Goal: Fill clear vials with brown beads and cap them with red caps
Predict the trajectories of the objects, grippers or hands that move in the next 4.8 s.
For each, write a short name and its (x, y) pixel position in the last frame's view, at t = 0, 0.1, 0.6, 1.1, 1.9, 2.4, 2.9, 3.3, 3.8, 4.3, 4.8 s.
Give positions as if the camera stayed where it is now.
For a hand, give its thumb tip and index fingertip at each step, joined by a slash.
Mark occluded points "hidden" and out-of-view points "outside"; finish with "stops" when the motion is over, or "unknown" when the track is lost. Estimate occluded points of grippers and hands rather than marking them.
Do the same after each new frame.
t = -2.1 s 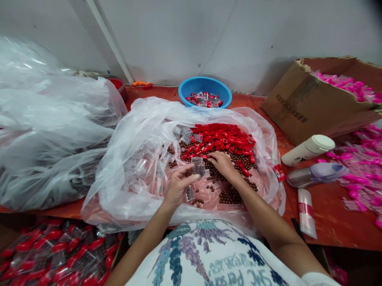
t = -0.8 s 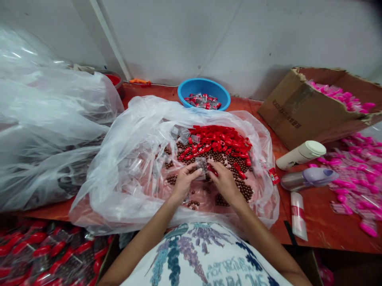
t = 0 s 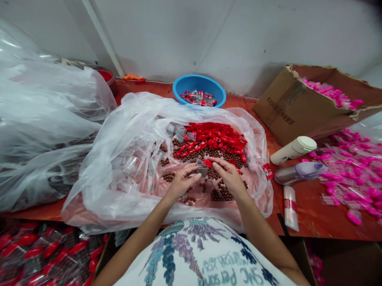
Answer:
clear plastic vial: (202, 168) (203, 171) (203, 173) (204, 173) (194, 170) (201, 173) (200, 172) (204, 173) (203, 172) (189, 193) (194, 194)
red cap: (208, 163) (205, 166) (204, 165) (205, 167) (196, 162) (203, 166) (202, 164) (206, 168) (207, 168) (189, 186) (189, 184)
left hand: (200, 176)/(203, 168) (201, 177)/(203, 169) (202, 175)/(205, 169) (203, 175)/(205, 169) (192, 170)/(194, 163) (198, 175)/(201, 168) (197, 174)/(199, 166) (201, 178)/(203, 169) (203, 179)/(206, 170) (188, 168)/(186, 157) (189, 167)/(188, 155)
right hand: (214, 165)/(207, 159) (212, 166)/(205, 161) (203, 181)/(204, 161) (203, 181)/(205, 164) (214, 173)/(211, 172) (217, 163)/(213, 160) (210, 174)/(213, 165) (203, 182)/(210, 158) (204, 180)/(206, 163) (189, 205)/(191, 177) (230, 166)/(227, 163)

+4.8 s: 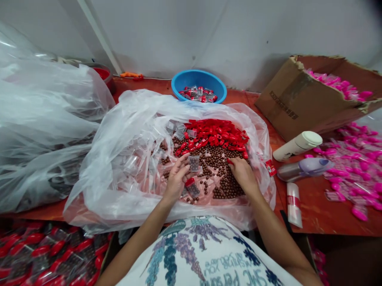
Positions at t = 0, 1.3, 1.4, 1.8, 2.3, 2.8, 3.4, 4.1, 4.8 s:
clear plastic vial: (194, 164) (204, 175) (204, 176) (202, 178) (196, 176) (198, 177) (200, 175) (194, 188) (191, 190)
red cap: (230, 161) (208, 168) (208, 169) (206, 172) (201, 170) (204, 175) (203, 168) (194, 178) (192, 179)
left hand: (190, 166)/(189, 153) (204, 177)/(205, 165) (203, 177)/(205, 166) (203, 180)/(206, 168) (198, 178)/(198, 167) (202, 183)/(201, 167) (201, 178)/(199, 163) (187, 171)/(194, 165) (188, 166)/(190, 152)
right hand: (232, 164)/(229, 161) (204, 184)/(208, 164) (205, 184)/(207, 164) (205, 186)/(203, 169) (211, 174)/(208, 171) (208, 177)/(201, 174) (200, 185)/(206, 162) (190, 195)/(191, 174) (218, 163)/(213, 157)

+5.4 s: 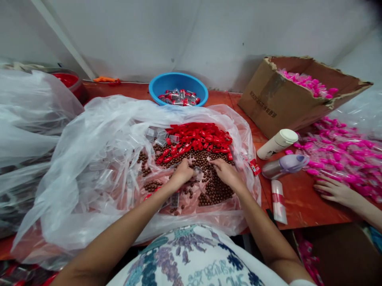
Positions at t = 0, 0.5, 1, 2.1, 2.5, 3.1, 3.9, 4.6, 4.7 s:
clear plastic vial: (195, 171) (201, 157) (201, 156) (185, 163) (190, 170) (191, 175) (179, 183) (180, 181) (180, 180)
red cap: hidden hidden hidden (204, 152) (194, 160) (193, 167) (182, 172) stops
left hand: (196, 175)/(193, 165) (201, 158)/(195, 152) (201, 161)/(193, 153) (183, 169)/(182, 159) (188, 176)/(190, 166) (188, 179)/(188, 171) (172, 169)/(183, 168) (172, 168)/(181, 161) (167, 166)/(180, 160)
right hand: (216, 166)/(208, 162) (217, 155)/(210, 150) (216, 154)/(208, 147) (203, 157)/(201, 148) (196, 167)/(194, 159) (188, 186)/(189, 164) (204, 165)/(202, 166) (178, 192)/(178, 172) (179, 193)/(180, 169)

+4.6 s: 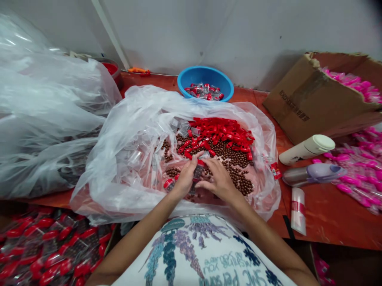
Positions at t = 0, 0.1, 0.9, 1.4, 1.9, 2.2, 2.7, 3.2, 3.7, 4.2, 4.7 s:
clear plastic vial: (198, 171) (199, 170) (197, 178) (191, 186) stops
red cap: (201, 162) (202, 161) (198, 168) (194, 176) (192, 179) stops
clear plastic vial: hidden hidden hidden hidden hidden (190, 163) (200, 164) (217, 153) (222, 147) (207, 148) (202, 149)
clear plastic vial: (204, 155) (204, 155) (204, 155) (204, 155) (204, 155) (201, 156) (229, 164) (232, 170) (222, 175) stops
left hand: (196, 157)/(202, 152) (192, 154)/(203, 150) (199, 161)/(206, 155) (186, 168)/(192, 163) (143, 163)/(146, 158) (192, 168)/(194, 162) (201, 165)/(202, 164) (220, 153)/(220, 152) (227, 149)/(225, 145) (208, 153)/(206, 145) (203, 156)/(201, 148)
right hand: (199, 180)/(200, 161) (199, 180)/(204, 158) (200, 184)/(201, 162) (192, 195)/(191, 172) (199, 180)/(195, 173) (206, 158)/(200, 152) (236, 168)/(229, 160) (238, 176)/(233, 164) (239, 165)/(233, 157) (226, 150)/(218, 143) (216, 149)/(214, 143)

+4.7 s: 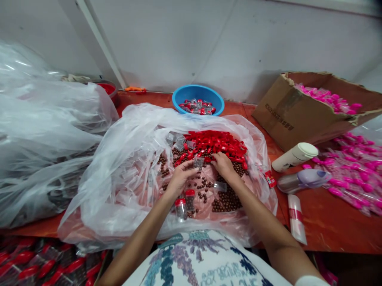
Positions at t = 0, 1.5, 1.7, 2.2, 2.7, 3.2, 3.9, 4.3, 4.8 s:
clear plastic vial: (199, 162) (201, 184) (198, 185) (200, 189) (196, 195) (187, 207) hidden hidden hidden
red cap: (210, 160) (202, 175) (199, 176) (202, 178) (196, 185) hidden hidden hidden hidden
clear plastic vial: (220, 187) (220, 187) (220, 187) (220, 187) (220, 187) (220, 187) (225, 194) (224, 195) (230, 190)
clear plastic vial: hidden hidden hidden hidden hidden (136, 180) (215, 169) (220, 159) (221, 155)
left hand: (200, 170)/(198, 162) (199, 171)/(207, 171) (198, 171)/(203, 167) (197, 171)/(208, 173) (194, 179)/(201, 175) (139, 184)/(137, 179) (216, 171)/(216, 167) (224, 160)/(219, 155) (225, 158)/(222, 154)
right hand: (213, 161)/(210, 155) (201, 191)/(203, 173) (200, 193)/(203, 173) (199, 199)/(202, 172) (196, 201)/(195, 180) (181, 227)/(180, 195) (221, 196)/(220, 188) (221, 200)/(220, 185) (225, 192)/(225, 177)

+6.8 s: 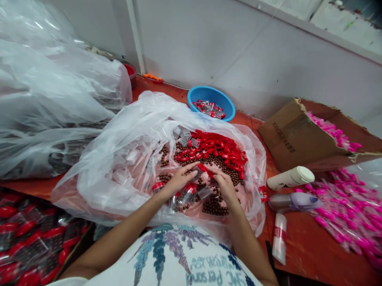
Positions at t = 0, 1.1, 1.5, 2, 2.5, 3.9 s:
clear plastic vial: (198, 172) (197, 183) (197, 183) (194, 187) (195, 187) (197, 184)
red cap: (202, 168) (200, 175) (200, 175) (199, 179) (200, 179) (203, 176)
left hand: (199, 173)/(200, 163) (199, 168)/(205, 175) (197, 167)/(205, 178) (199, 169)/(204, 182) (198, 167)/(207, 180) (204, 168)/(210, 171)
right hand: (213, 176)/(207, 169) (195, 190)/(200, 172) (196, 193)/(200, 173) (205, 185)/(198, 175) (206, 183)/(200, 175) (199, 192)/(203, 172)

